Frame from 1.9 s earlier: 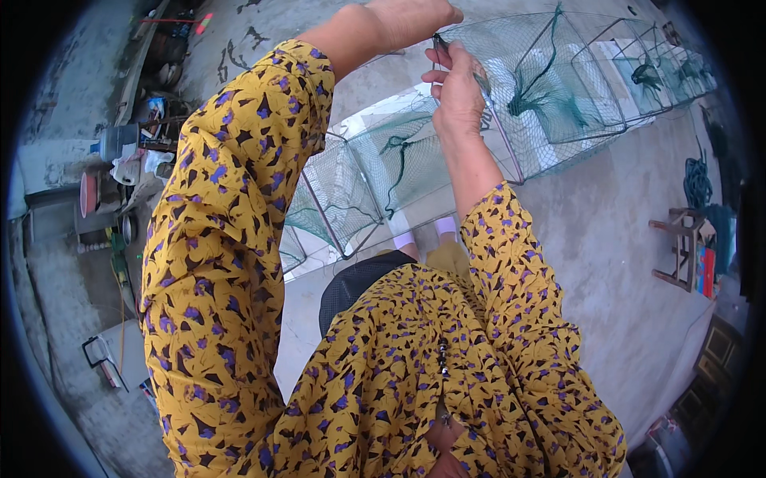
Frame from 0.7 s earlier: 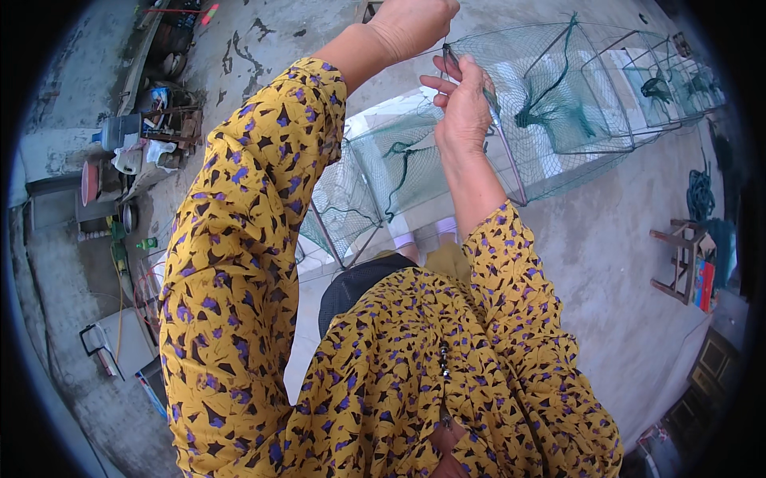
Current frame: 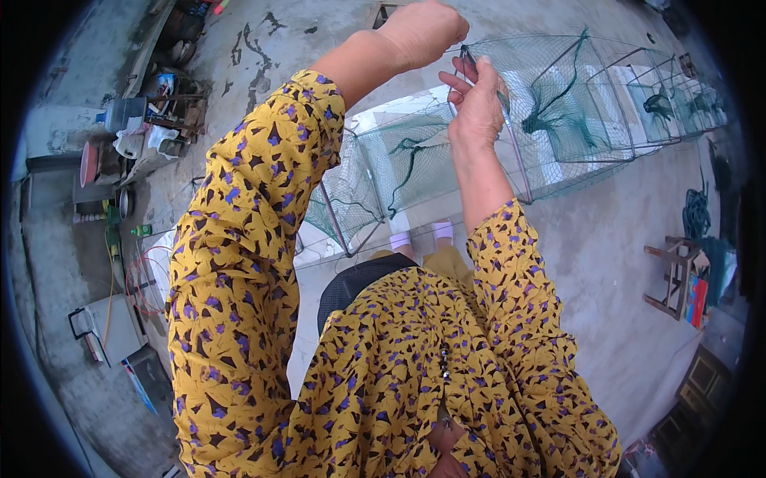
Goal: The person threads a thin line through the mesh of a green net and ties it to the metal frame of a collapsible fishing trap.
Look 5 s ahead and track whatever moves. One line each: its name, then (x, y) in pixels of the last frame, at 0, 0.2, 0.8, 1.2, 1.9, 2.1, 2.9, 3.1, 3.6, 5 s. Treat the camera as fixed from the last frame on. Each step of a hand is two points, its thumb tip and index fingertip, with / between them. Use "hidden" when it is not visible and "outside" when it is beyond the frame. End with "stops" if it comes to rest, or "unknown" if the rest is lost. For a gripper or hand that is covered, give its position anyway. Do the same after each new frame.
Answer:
left hand: (455, 39)/(457, 34) (458, 40)/(460, 36) (460, 49)/(451, 48) (455, 54)/(452, 50) (448, 47)/(448, 47) (449, 47)/(450, 44) (442, 41)/(439, 41) (447, 41)/(444, 41) stops
right hand: (486, 58)/(471, 62) (489, 59)/(471, 61) (471, 63)/(468, 59) (467, 62)/(462, 58) (461, 55)/(452, 56) (460, 50)/(453, 51) (450, 41)/(447, 39) (455, 45)/(452, 43) (459, 56)/(454, 46) (456, 42)/(439, 37)

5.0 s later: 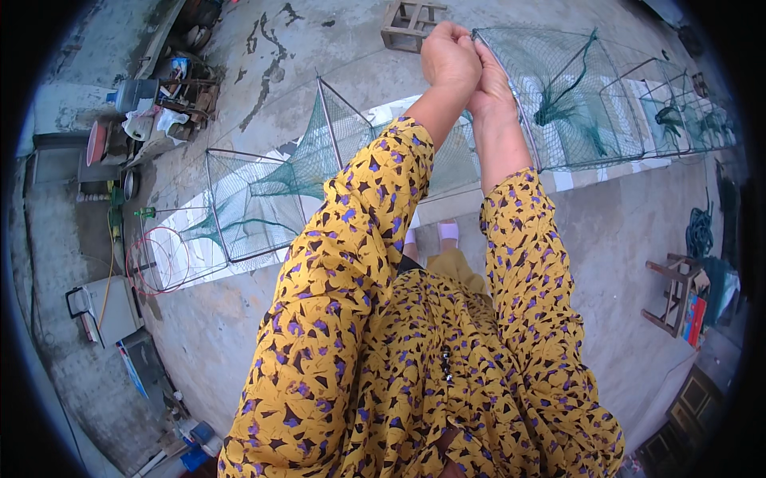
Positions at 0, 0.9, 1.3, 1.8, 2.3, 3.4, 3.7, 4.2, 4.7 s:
green mesh collapsible fishing trap: (531, 131) (531, 130) (538, 129) (547, 130) (548, 130) (509, 122) stops
thin line: (473, 38) (470, 35) (479, 34) (487, 36) (491, 39) (450, 41) (454, 37) (450, 37) (443, 41)
left hand: (466, 39)/(466, 39) (463, 37)/(460, 39) (467, 33)/(466, 27) (476, 29)/(476, 26) (481, 33)/(482, 31) (442, 39)/(430, 46) (443, 30)/(430, 30) (440, 36)/(444, 30) (441, 40)/(442, 33)
right hand: (476, 43)/(459, 37) (469, 40)/(452, 38) (476, 33)/(467, 34) (487, 38)/(482, 41) (486, 39)/(482, 40) (444, 41)/(439, 43) (449, 36)/(434, 31) (452, 39)/(446, 44) (445, 41)/(443, 47)

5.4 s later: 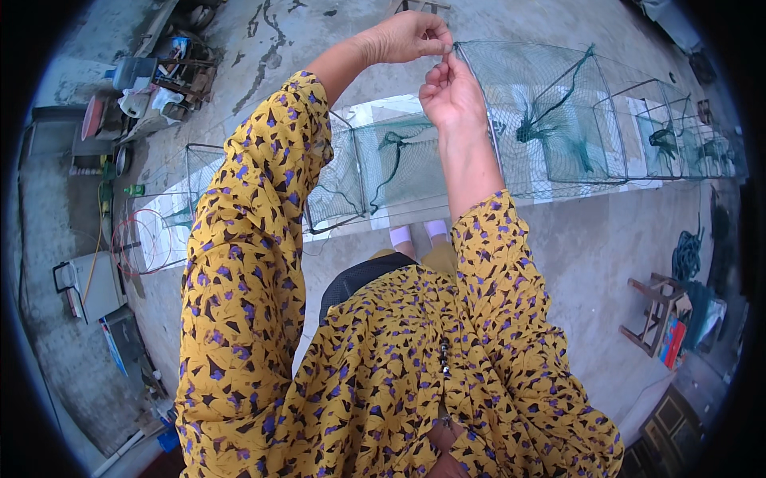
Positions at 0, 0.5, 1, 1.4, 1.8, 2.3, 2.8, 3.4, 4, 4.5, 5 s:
green mesh collapsible fishing trap: (503, 140) (502, 141) (501, 138) (501, 140) (502, 139) (504, 136) (496, 148) (472, 151) (428, 148) (427, 151) (418, 178)
thin line: (448, 51) (449, 50) (446, 56) (445, 52) (448, 47) (454, 51) (457, 54) (422, 50) (364, 45) (366, 33) (358, 75)
left hand: (447, 50)/(443, 47) (446, 47)/(448, 43) (443, 50)/(444, 49) (439, 48)/(437, 41) (445, 43)/(444, 38) (454, 46)/(442, 41) (451, 45)/(439, 48) (419, 44)/(408, 39) (361, 58)/(365, 55) (368, 50)/(369, 42) (374, 102)/(380, 110)
right hand: (451, 55)/(446, 59) (451, 54)/(445, 58) (450, 56)/(444, 59) (452, 55)/(445, 58) (451, 53)/(445, 56) (456, 54)/(448, 54) (440, 83)/(447, 80) (425, 59)/(424, 48) (359, 27)/(364, 29) (359, 20)/(367, 21) (347, 63)/(348, 54)

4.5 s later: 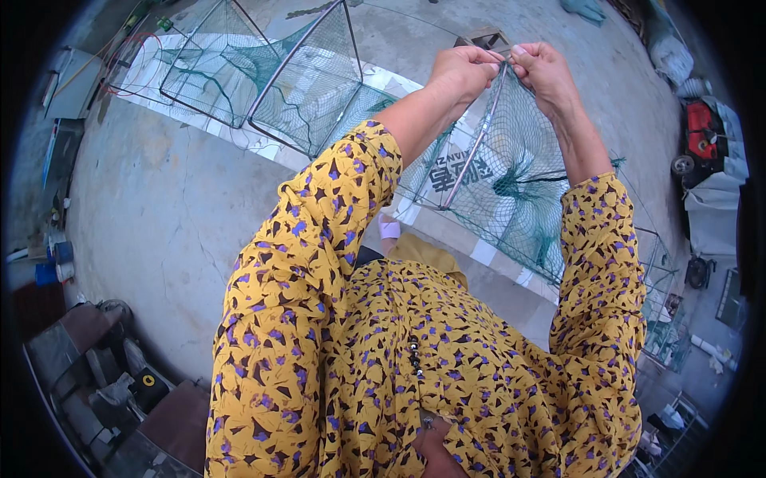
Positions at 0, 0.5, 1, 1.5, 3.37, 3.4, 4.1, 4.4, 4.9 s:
green mesh collapsible fishing trap: (476, 170) (463, 184) (484, 190) (492, 175) (469, 188) (469, 188) (464, 189) stops
thin line: (506, 57) (482, 78) (494, 94) (505, 81) (483, 87) stops
left hand: (501, 69)/(504, 65) (472, 105)/(468, 114) (496, 99)/(496, 96) (513, 86)/(510, 81) (479, 85)/(464, 87) (479, 85)/(464, 87) (473, 87)/(469, 85) (476, 88)/(476, 86) (477, 88)/(475, 89)
right hand: (509, 46)/(509, 50) (488, 64)/(493, 59) (501, 91)/(507, 86) (504, 77)/(508, 81) (485, 83)/(486, 84) stops

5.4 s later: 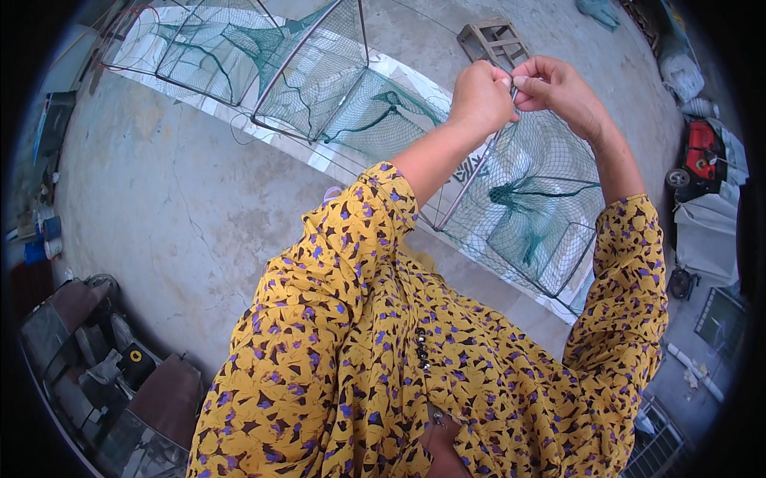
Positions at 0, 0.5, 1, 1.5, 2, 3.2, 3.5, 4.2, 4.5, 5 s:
right hand: (520, 80)/(515, 79) (520, 78)/(514, 77) (521, 78)/(515, 71) (527, 88)/(524, 80) (526, 91)/(527, 87) (534, 87)/(533, 77) stops

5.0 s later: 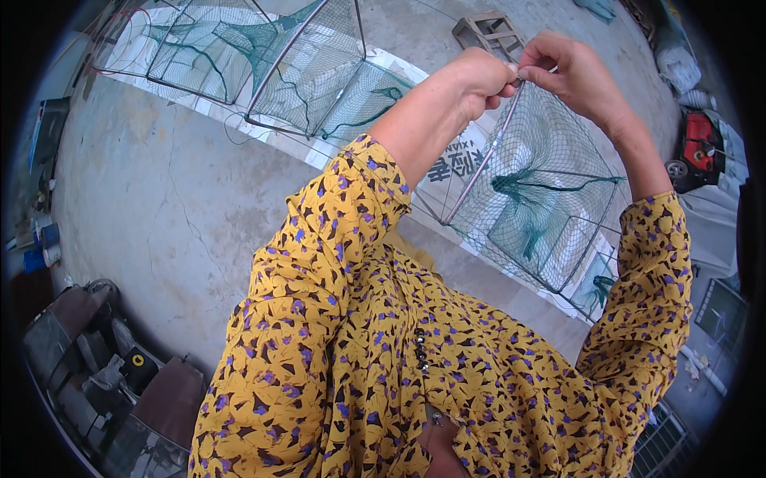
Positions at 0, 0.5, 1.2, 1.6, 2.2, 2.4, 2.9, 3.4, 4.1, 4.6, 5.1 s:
green mesh collapsible fishing trap: (476, 172) (479, 173) (480, 172) (479, 171) (480, 174) (481, 173) (482, 172) (481, 173) (483, 165) (487, 165) (499, 159)
thin line: (518, 73) (523, 70) (528, 68) (522, 66) (519, 69) (522, 72) (536, 70) (548, 60) (522, 52) (533, 53) (536, 64)
left hand: (514, 69)/(519, 80) (517, 71)/(521, 81) (522, 78)/(521, 76) (522, 74)/(523, 73) (519, 74)/(523, 79) (521, 72)/(525, 77) (522, 77)/(522, 71) (520, 82)/(530, 71) (518, 70)/(521, 61) (518, 68)/(524, 62) (499, 77)/(490, 48)
right hand: (526, 67)/(532, 65) (526, 66)/(536, 66) (539, 61)/(532, 53) (535, 71)/(534, 63) (533, 75)/(533, 69) (533, 77)/(535, 68) (549, 61)/(551, 54) (564, 56)/(567, 49) (531, 48)/(536, 48) (542, 48)/(544, 52) (557, 53)/(563, 39)

